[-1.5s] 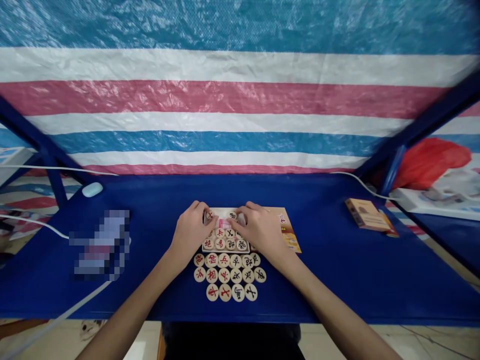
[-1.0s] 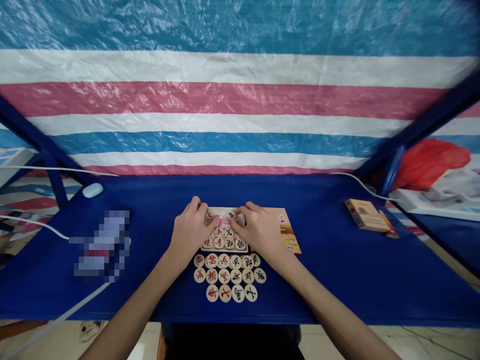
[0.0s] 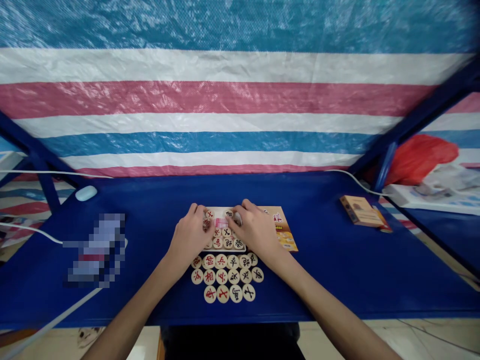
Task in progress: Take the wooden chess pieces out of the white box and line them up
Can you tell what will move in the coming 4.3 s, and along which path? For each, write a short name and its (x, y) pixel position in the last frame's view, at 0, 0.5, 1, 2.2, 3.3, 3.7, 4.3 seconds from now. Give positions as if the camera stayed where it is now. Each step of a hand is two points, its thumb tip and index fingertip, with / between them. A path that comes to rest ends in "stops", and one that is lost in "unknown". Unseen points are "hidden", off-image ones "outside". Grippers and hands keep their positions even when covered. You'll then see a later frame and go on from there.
round wooden chess piece with red character: (209, 214) (210, 214) (191, 261) (196, 261) stops
round wooden chess piece with black character: (229, 214) (228, 214) (256, 254) (254, 260) stops
left hand: (211, 219)/(207, 214) (212, 216)/(208, 213) (188, 266)/(189, 257) (188, 257)/(192, 240) (191, 256)/(202, 244) (191, 242)/(199, 231) (210, 221)/(205, 221)
right hand: (232, 216)/(235, 215) (229, 216)/(234, 215) (262, 263)/(260, 248) (268, 263)/(265, 244) (267, 263)/(260, 239) (265, 244)/(258, 229) (239, 218)/(236, 218)

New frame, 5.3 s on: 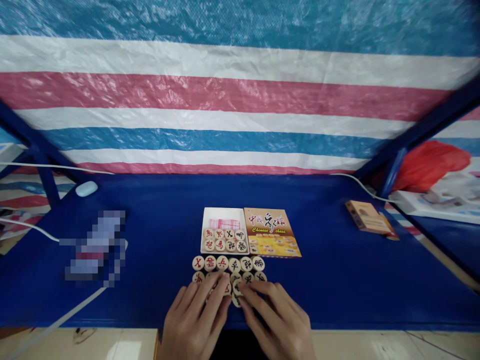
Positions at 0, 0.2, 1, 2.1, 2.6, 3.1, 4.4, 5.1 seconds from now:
round wooden chess piece with red character: (219, 233) (219, 233) (219, 233) (219, 233) (219, 233) (219, 235) (217, 223) (214, 286)
round wooden chess piece with black character: (229, 234) (229, 234) (229, 234) (229, 234) (229, 234) (230, 235) (236, 227) (253, 287)
left hand: (220, 296)/(228, 275) (219, 296)/(223, 285) (214, 309)/(204, 317) (206, 212)/(210, 209) (206, 214)/(210, 209) (217, 231)/(216, 228) (216, 227)/(217, 219) (209, 292)/(212, 276)
right hand: (252, 301)/(240, 288) (251, 299)/(239, 287) (250, 311)/(254, 297) (242, 223)/(236, 210) (243, 223)/(235, 212) (233, 235)/(230, 230) (237, 236)/(236, 225) (260, 296)/(257, 280)

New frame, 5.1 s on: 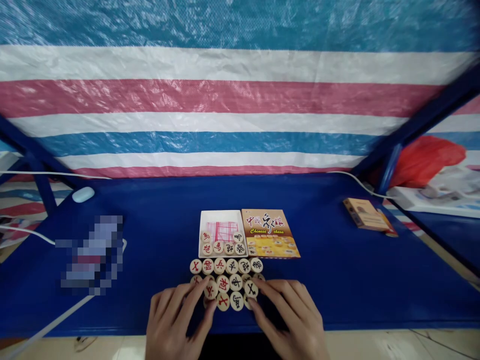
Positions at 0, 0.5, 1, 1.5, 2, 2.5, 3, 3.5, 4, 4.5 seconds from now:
round wooden chess piece with red character: (205, 237) (205, 237) (205, 237) (205, 237) (204, 237) (209, 233) (191, 256) (192, 287) (195, 283) hidden
round wooden chess piece with black character: (238, 237) (238, 237) (238, 237) (238, 237) (238, 237) (234, 231) (253, 253) (264, 286) (261, 283) hidden
left hand: (206, 296)/(209, 279) (205, 296)/(211, 282) (206, 293)/(210, 277) (193, 292)/(203, 282) (203, 238)/(203, 237) (210, 234)/(209, 231) (188, 262)/(189, 250) (189, 292)/(191, 280) (189, 292)/(189, 274) (202, 260)/(205, 253)
right hand: (258, 299)/(255, 282) (255, 296)/(252, 282) (257, 295)/(253, 283) (262, 296)/(256, 281) (241, 240)/(238, 236) (233, 233)/(234, 227) (258, 261)/(258, 246) (270, 296)/(267, 278) (271, 295)/(268, 277) (251, 260)/(244, 253)

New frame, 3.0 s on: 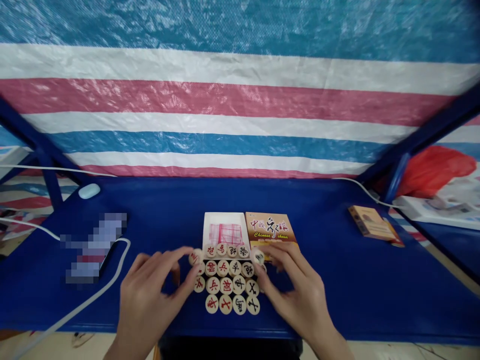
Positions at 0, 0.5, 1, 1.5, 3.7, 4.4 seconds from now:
round wooden chess piece with red character: (196, 257) (195, 288) (198, 285) hidden (198, 284) (198, 284)
round wooden chess piece with black character: (257, 257) (267, 291) (265, 288) hidden (265, 287) (265, 287)
round wooden chess piece with red character: (222, 249) (222, 249) (222, 249) (222, 249) (225, 306) (225, 306)
round wooden chess piece with black character: (233, 251) (233, 251) (233, 251) (233, 251) (240, 307) (239, 306)
left hand: (192, 263)/(194, 251) (192, 293)/(194, 282) (192, 293)/(192, 275) (206, 261)/(209, 255) (208, 308)/(218, 295) (212, 243)/(210, 243)
right hand: (263, 266)/(262, 250) (273, 301)/(271, 283) (274, 300)/(272, 282) (255, 264)/(248, 256) (259, 312)/(247, 300) (245, 245)/(243, 245)

